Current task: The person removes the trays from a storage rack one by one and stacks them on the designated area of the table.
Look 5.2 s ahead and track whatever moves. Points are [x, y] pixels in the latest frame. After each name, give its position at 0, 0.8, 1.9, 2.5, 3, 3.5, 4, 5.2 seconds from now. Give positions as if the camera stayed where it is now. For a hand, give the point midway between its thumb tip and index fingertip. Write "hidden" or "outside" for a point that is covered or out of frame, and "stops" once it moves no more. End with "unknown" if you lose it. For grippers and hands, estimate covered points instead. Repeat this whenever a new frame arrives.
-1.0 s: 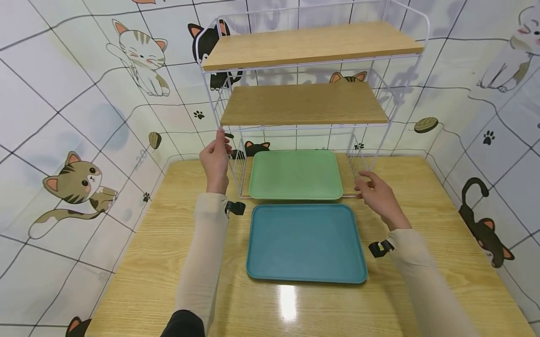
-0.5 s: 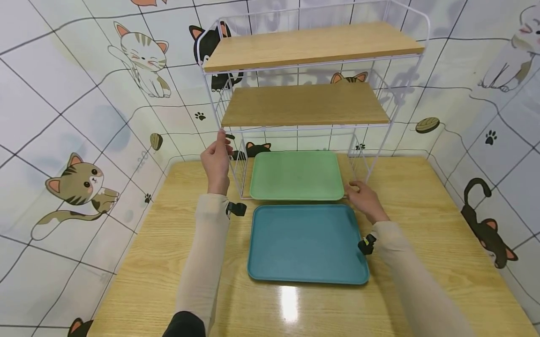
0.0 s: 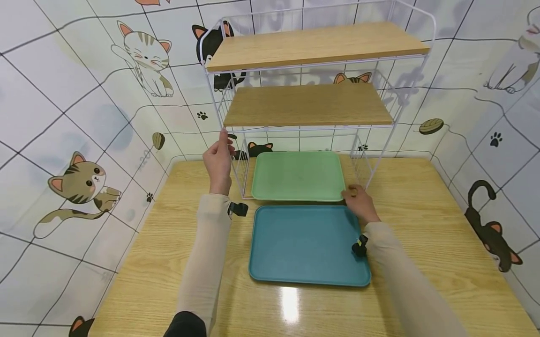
light green tray: [299, 176] [301, 176] [305, 176] [308, 174] [310, 178] [313, 187] [313, 197] [311, 222]
right hand: [350, 188] [349, 189] [358, 188] [365, 189] [369, 193] [375, 205] [377, 216] [376, 243]

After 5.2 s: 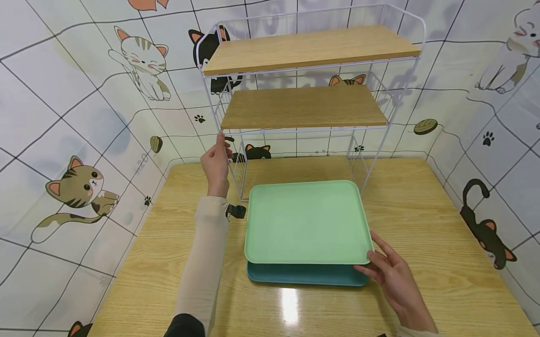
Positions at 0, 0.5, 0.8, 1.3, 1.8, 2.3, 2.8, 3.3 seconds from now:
light green tray: [308, 223] [309, 231] [310, 232] [310, 238] [310, 241] stops
right hand: [373, 242] [373, 249] [373, 252] [372, 256] [372, 258] [372, 264] stops

